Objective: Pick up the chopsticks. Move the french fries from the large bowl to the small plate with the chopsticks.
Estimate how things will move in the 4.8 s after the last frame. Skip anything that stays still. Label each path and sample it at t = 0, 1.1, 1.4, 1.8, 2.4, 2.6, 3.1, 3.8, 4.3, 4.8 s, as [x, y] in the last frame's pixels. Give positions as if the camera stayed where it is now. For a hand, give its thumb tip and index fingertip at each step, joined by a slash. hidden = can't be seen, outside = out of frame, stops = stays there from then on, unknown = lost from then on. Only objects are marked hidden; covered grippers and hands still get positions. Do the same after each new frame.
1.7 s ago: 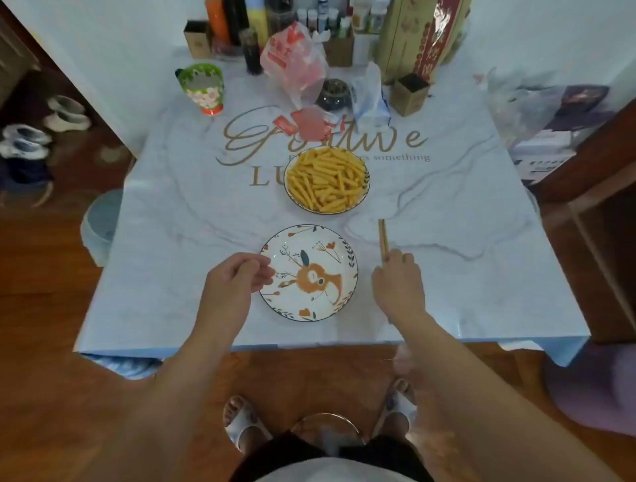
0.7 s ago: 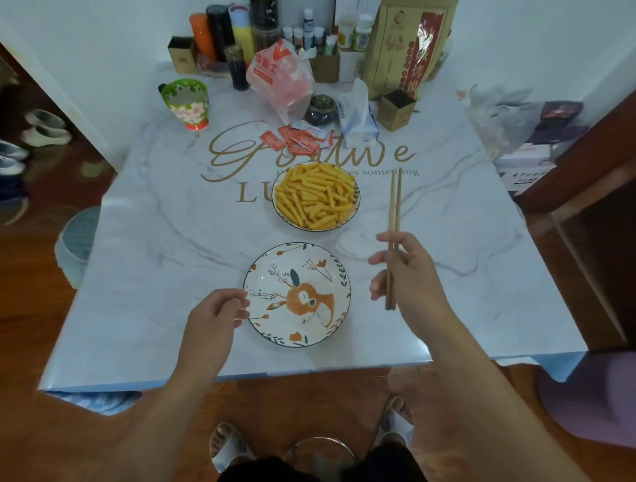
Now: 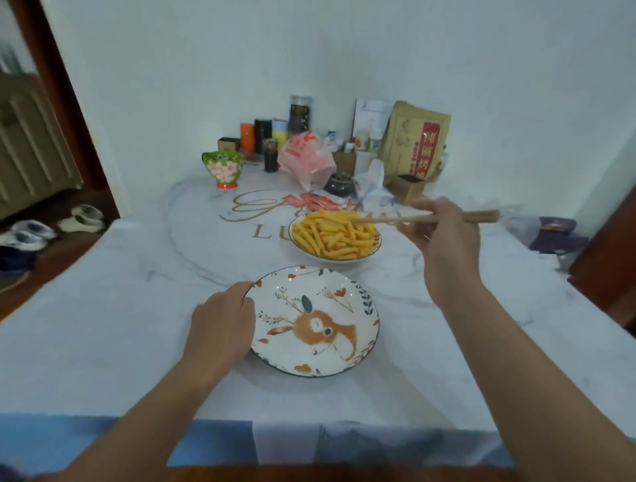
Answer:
pair of wooden chopsticks: [419, 218] [417, 222] [416, 223] [394, 244] [399, 223] [397, 226] [403, 237] [424, 226] [409, 228] [408, 226]
short french fry: hidden hidden hidden hidden hidden hidden [324, 263] [323, 288] stops
left hand: [239, 301]/[259, 286] [279, 269]/[301, 279] [279, 282]/[300, 274] [275, 271]/[293, 268] [272, 262]/[289, 273] stops
right hand: [436, 201]/[413, 208] [439, 194]/[416, 213] [439, 196]/[414, 215] [424, 200]/[403, 228] [422, 200]/[400, 215] [416, 204]/[398, 220] [436, 201]/[414, 225] [459, 192]/[432, 216] [446, 196]/[418, 219] [443, 195]/[417, 217]

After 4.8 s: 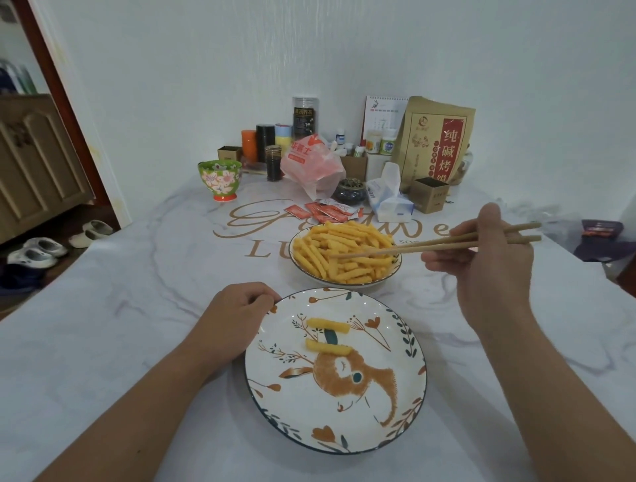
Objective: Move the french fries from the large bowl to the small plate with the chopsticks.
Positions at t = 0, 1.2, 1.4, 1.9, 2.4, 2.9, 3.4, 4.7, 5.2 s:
pair of wooden chopsticks: [437, 244] [457, 245] [458, 245] [419, 271] [388, 248] [397, 244] [405, 283] [410, 292] [418, 241]
medium french fry: hidden hidden hidden hidden hidden hidden [314, 356] [316, 336] [316, 336]
long french fry: hidden hidden hidden hidden hidden hidden hidden [328, 370] [319, 342]
right hand: [485, 204]/[451, 233] [493, 202]/[458, 233] [502, 198]/[458, 232] [458, 207]/[429, 247] [411, 215]/[387, 238] [432, 206]/[394, 236] [436, 212]/[417, 259] [442, 216]/[427, 263] [459, 205]/[428, 230]

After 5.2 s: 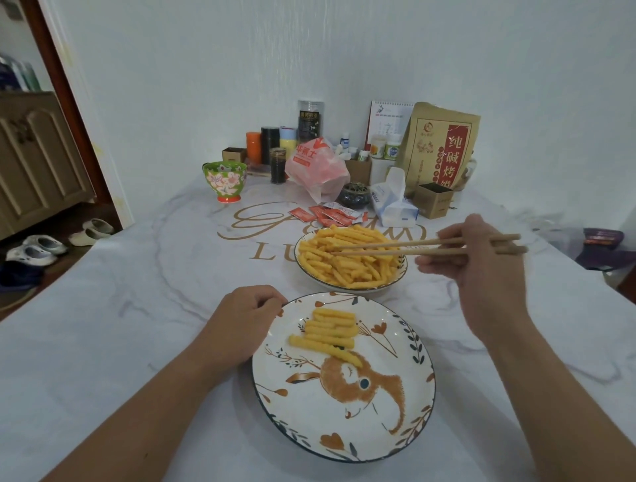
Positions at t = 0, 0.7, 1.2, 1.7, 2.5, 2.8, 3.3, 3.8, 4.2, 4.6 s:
pair of wooden chopsticks: [427, 247] [388, 259] [417, 295] [461, 242] [455, 253] [408, 301] [444, 248] [436, 252] [446, 252] [433, 249]
medium french fry: hidden hidden [328, 366] [323, 353] stops
short french fry: hidden hidden hidden hidden [344, 276] [316, 374] [307, 364] stops
right hand: [470, 212]/[438, 237] [416, 228]/[391, 251] [450, 222]/[430, 266] [512, 206]/[475, 234] [512, 203]/[476, 238] [442, 226]/[426, 267] [478, 214]/[450, 235] [459, 220]/[442, 240] [455, 221]/[441, 237] [459, 219]/[436, 240]

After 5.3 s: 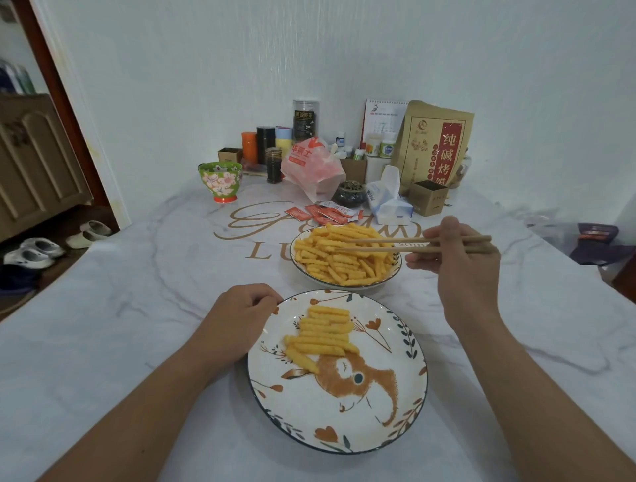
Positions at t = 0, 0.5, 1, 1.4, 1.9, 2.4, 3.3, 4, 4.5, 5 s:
pair of wooden chopsticks: [417, 244] [420, 268] [379, 306] [447, 237] [422, 238] [420, 270] [426, 241] [442, 237] [421, 245] [446, 237]
long french fry: hidden [318, 315] [300, 387] [320, 367] stops
crinkle-cut french fry: hidden hidden hidden hidden [345, 230] [325, 311] [323, 375] stops
right hand: [450, 214]/[424, 234] [466, 208]/[445, 245] [403, 242]/[402, 274] [482, 207]/[453, 228] [457, 213]/[428, 232] [475, 208]/[450, 242] [467, 211]/[436, 233] [495, 204]/[454, 228] [442, 218]/[425, 234] [500, 202]/[465, 227]

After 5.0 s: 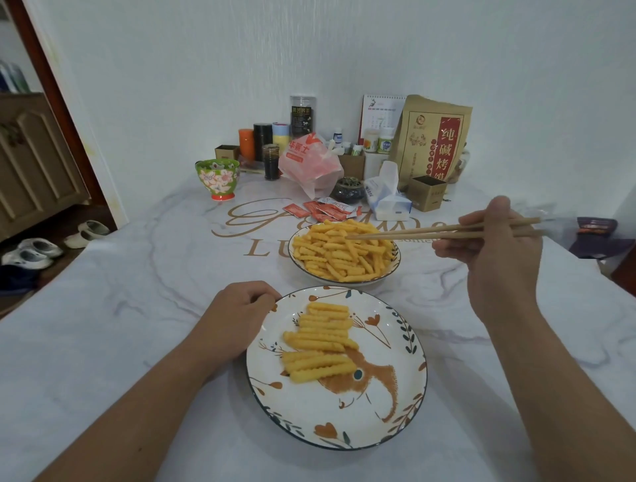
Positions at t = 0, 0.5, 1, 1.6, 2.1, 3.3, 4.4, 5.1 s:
pair of wooden chopsticks: [445, 232] [432, 238] [412, 296] [436, 241] [421, 245] [434, 243] [454, 249] [437, 234]
tapered french fry: hidden hidden hidden hidden hidden hidden [346, 278] [365, 328]
right hand: [499, 195]/[463, 221] [463, 204]/[441, 228] [441, 218]/[436, 259] [471, 204]/[444, 231] [453, 212]/[426, 234] [474, 206]/[440, 232] [517, 196]/[477, 231] [477, 205]/[447, 224]

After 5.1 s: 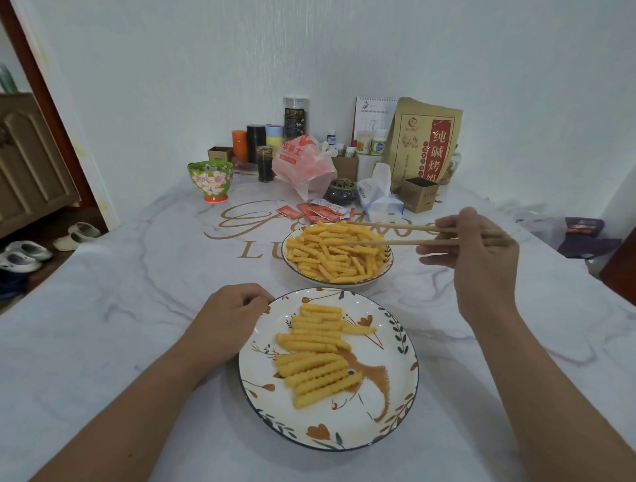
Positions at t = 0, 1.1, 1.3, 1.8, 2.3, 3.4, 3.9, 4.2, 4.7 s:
pair of wooden chopsticks: [427, 236] [443, 217] [430, 232] [419, 286] [426, 225] [419, 224] [422, 226] [395, 244] [395, 246]
long curved french fry: hidden [365, 223] [341, 267] [348, 403] stops
left hand: [259, 297]/[277, 309] [259, 300]/[277, 310] [260, 298]/[277, 308] [261, 299]/[278, 307] [260, 301]/[277, 308] [260, 300]/[277, 307] [261, 300]/[278, 309] [262, 304]/[277, 310] [239, 283]/[262, 294]
right hand: [466, 207]/[437, 225] [494, 188]/[456, 211] [478, 186]/[451, 215] [439, 203]/[437, 244] [462, 196]/[437, 216] [458, 193]/[431, 214] [468, 190]/[441, 214] [426, 202]/[402, 231] [440, 196]/[412, 228]

